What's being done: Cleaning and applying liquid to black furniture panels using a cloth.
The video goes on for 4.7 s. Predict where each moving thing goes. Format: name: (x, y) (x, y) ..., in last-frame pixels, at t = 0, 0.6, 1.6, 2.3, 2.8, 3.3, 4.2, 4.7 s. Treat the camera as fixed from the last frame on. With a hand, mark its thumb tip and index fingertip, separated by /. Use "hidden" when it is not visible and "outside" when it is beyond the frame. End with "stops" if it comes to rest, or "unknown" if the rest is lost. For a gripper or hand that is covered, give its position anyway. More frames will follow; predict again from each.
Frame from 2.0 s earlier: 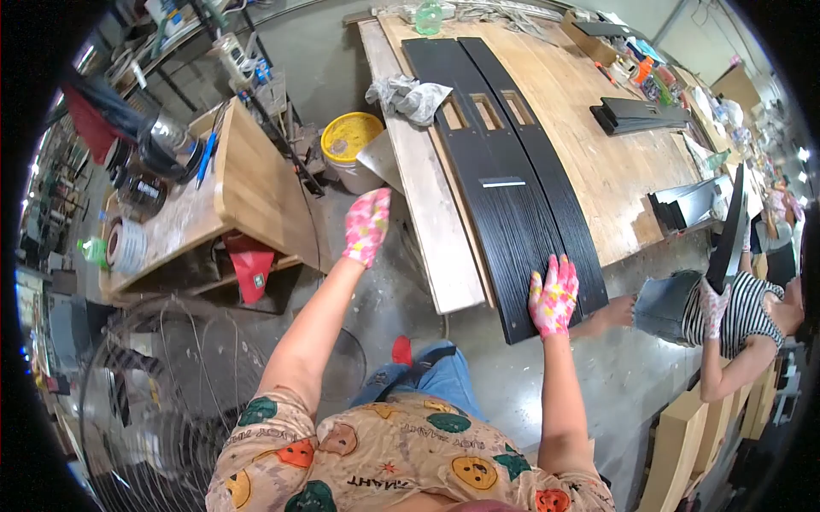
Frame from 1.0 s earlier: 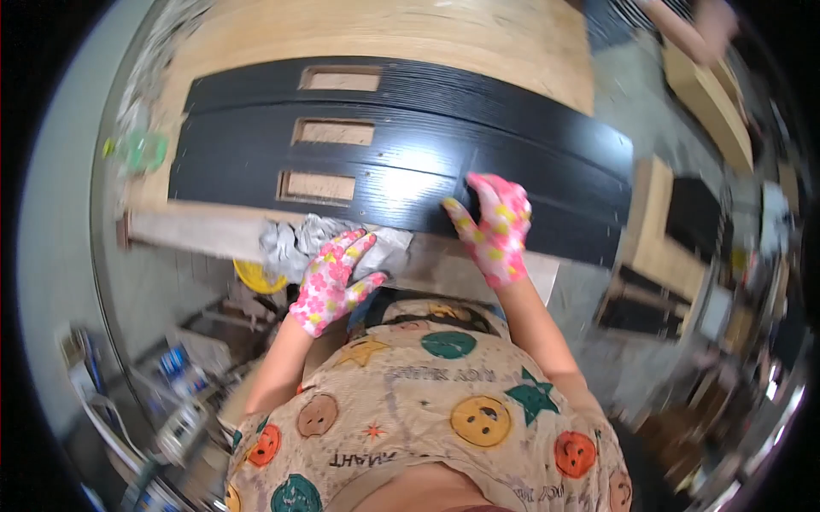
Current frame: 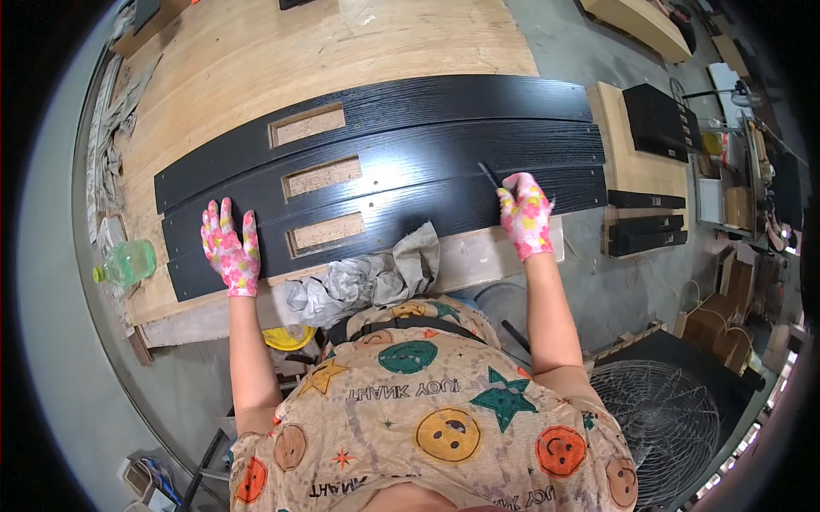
gray cloth: (366, 279) (366, 279) (366, 279) (366, 279) (351, 283) (420, 232) stops
thin metal scraper blade: (489, 175) (555, 146) (524, 238) hidden hidden hidden hidden hidden
left hand: (249, 214)/(227, 199) (261, 211)/(238, 191) (309, 123)/(286, 103) (217, 174)/(199, 163) (182, 175)/(165, 166) (252, 226)/(222, 191) (252, 231)/(212, 193) (261, 226)/(224, 188)
right hand: (502, 190)/(510, 181) (552, 149)/(549, 158) (526, 239)/(525, 239) (415, 279)/(415, 250) (428, 282)/(426, 257) (484, 176)/(490, 158) (474, 176)/(481, 159) (477, 178)/(484, 159)

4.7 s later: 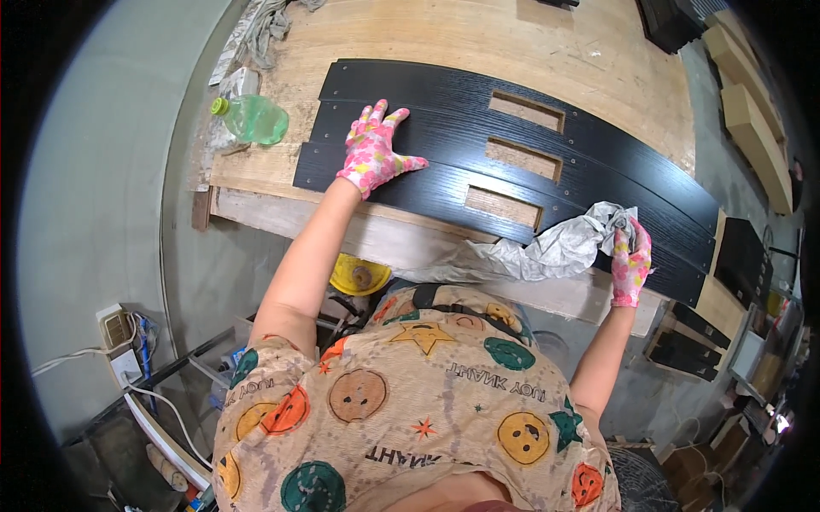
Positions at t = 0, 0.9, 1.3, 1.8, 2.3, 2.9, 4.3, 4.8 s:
gray cloth: (553, 250) (592, 237) (594, 180) (570, 166) (637, 216) (703, 354) (666, 250) (666, 250)
left hand: (423, 165)/(403, 110) (505, 100)/(493, 78) (492, 100)/(484, 78) (498, 102)/(489, 79) (502, 102)/(491, 76) (503, 99)/(488, 71) (549, 278)/(562, 261) (554, 186)/(559, 164)
right hand: (619, 231)/(631, 219) (541, 188)/(552, 161) (594, 163)/(596, 136) (603, 202)/(606, 176) (622, 244)/(641, 229) (738, 399)/(744, 379) (574, 289)/(584, 273) (660, 279)/(689, 281)

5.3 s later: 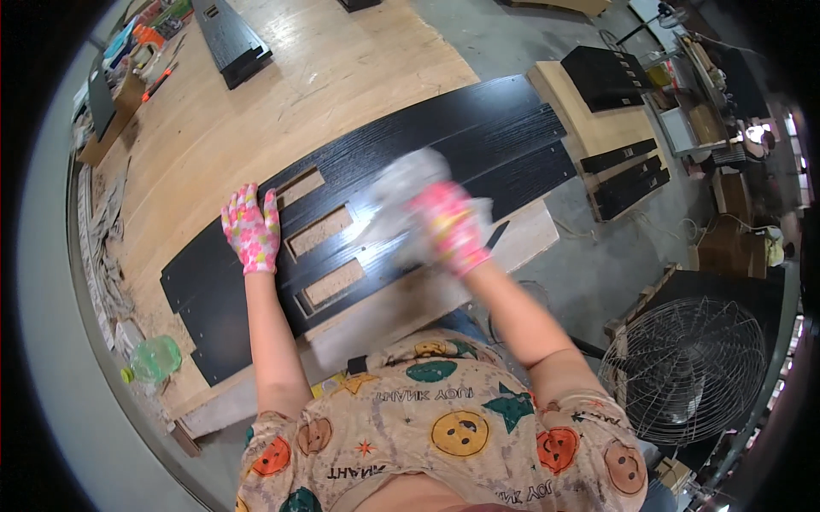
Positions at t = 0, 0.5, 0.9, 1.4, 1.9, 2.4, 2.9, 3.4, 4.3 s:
gray cloth: (410, 202) (423, 150) (502, 95) (491, 85) (315, 167) (222, 192) (220, 264) (209, 305) (218, 235)
left hand: (274, 193)/(255, 184) (270, 197)/(259, 187) (271, 195)/(263, 183) (272, 193)/(262, 182) (248, 253)/(222, 240) (280, 200)/(252, 192) (345, 205)/(325, 181) (364, 171)/(353, 153) (224, 296)/(219, 292)
right hand: (435, 210)/(429, 197) (414, 167)/(415, 148) (463, 99)/(465, 102) (464, 101)/(468, 99) (318, 168)/(311, 155) (224, 173)/(202, 166) (242, 255)/(220, 266) (225, 294)/(209, 307) (224, 232)/(205, 226)

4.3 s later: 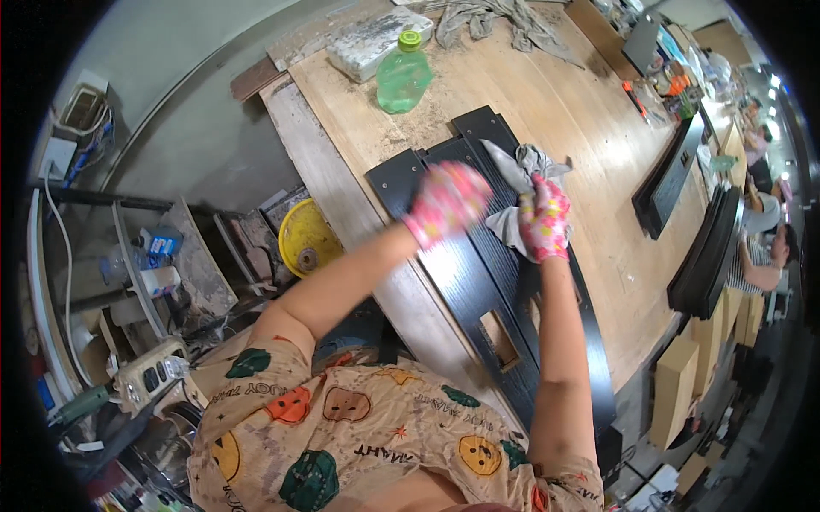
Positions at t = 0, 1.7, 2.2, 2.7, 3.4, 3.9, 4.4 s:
gray cloth: (523, 189) (512, 176) (497, 171) (515, 174) (471, 170) (480, 167) (468, 164)
green plastic bottle: (404, 77) (404, 77) (432, 112) (412, 90) (406, 87) stops
left hand: (480, 204)/(483, 197) (402, 95)/(365, 59) (422, 125)/(436, 113) (417, 102)/(414, 80) (511, 277)/(512, 257) (516, 286)/(515, 266) (514, 281)/(514, 264)
right hand: (528, 199)/(535, 177) (527, 174)/(522, 171) (518, 160)/(500, 152) (528, 166)/(528, 149) (475, 181)/(470, 170) (485, 176)/(477, 165) (477, 178)/(472, 166)

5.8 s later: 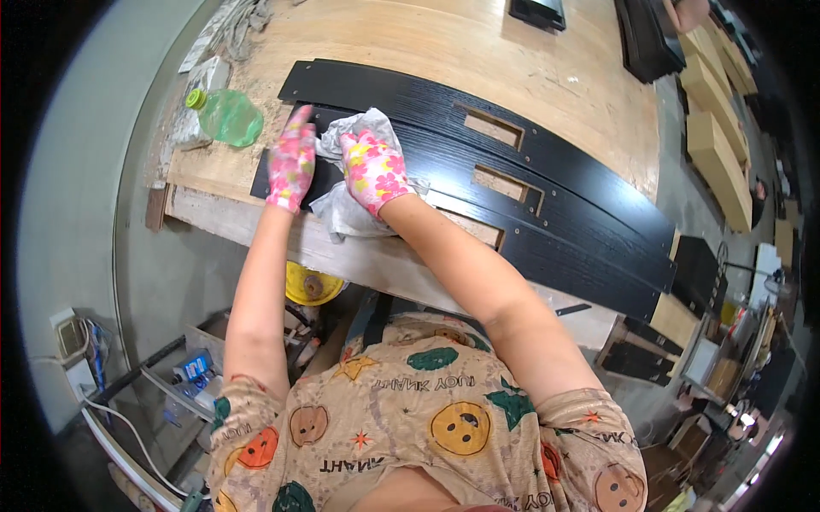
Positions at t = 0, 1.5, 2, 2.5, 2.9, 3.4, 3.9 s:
gray cloth: (348, 166) (492, 143) (610, 250) (560, 286) (583, 279) (505, 239) (543, 222)
left hand: (314, 140)/(308, 120) (379, 94)/(382, 77) (374, 89)/(378, 74) (411, 202)/(417, 150) (420, 202)/(417, 141) (428, 197)/(422, 141) (239, 122)/(198, 119)
right hand: (356, 155)/(352, 142) (497, 113)/(502, 113) (631, 228)/(622, 212) (578, 280)/(589, 269) (572, 261)/(574, 252) (518, 250)/(522, 242) (576, 191)/(557, 167)

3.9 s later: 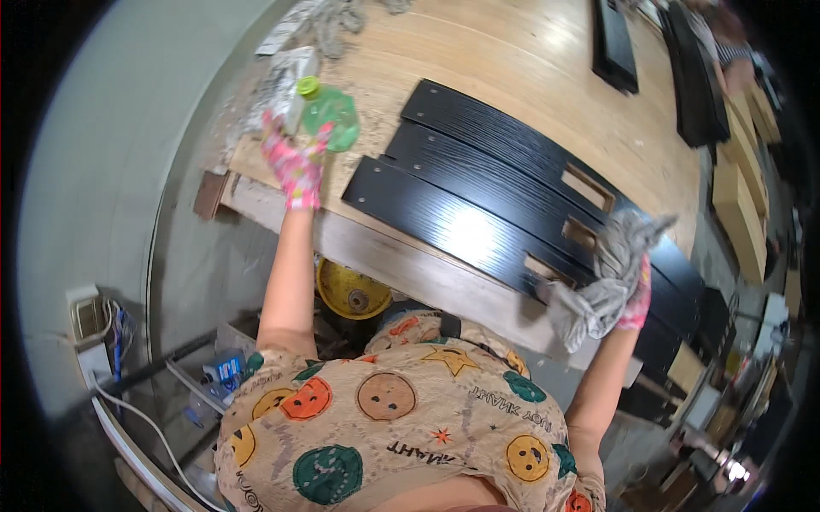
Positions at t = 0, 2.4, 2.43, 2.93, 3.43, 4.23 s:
gray cloth: (611, 271) (611, 289) (603, 283) (627, 328) (519, 197) (456, 161)
green plastic bottle: (329, 115) (329, 115) (329, 115) (329, 115) (329, 115) (387, 121)
left hand: (333, 125)/(282, 111) (497, 185)/(496, 149) (498, 185)/(497, 149) (504, 186)/(500, 150) (332, 112)/(293, 99) (401, 126)/(407, 110)
right hand: (642, 249)/(626, 225) (604, 294)/(606, 293) (588, 284)/(591, 283) (643, 314)/(644, 311) (546, 137)/(530, 121) (476, 107)/(465, 102)

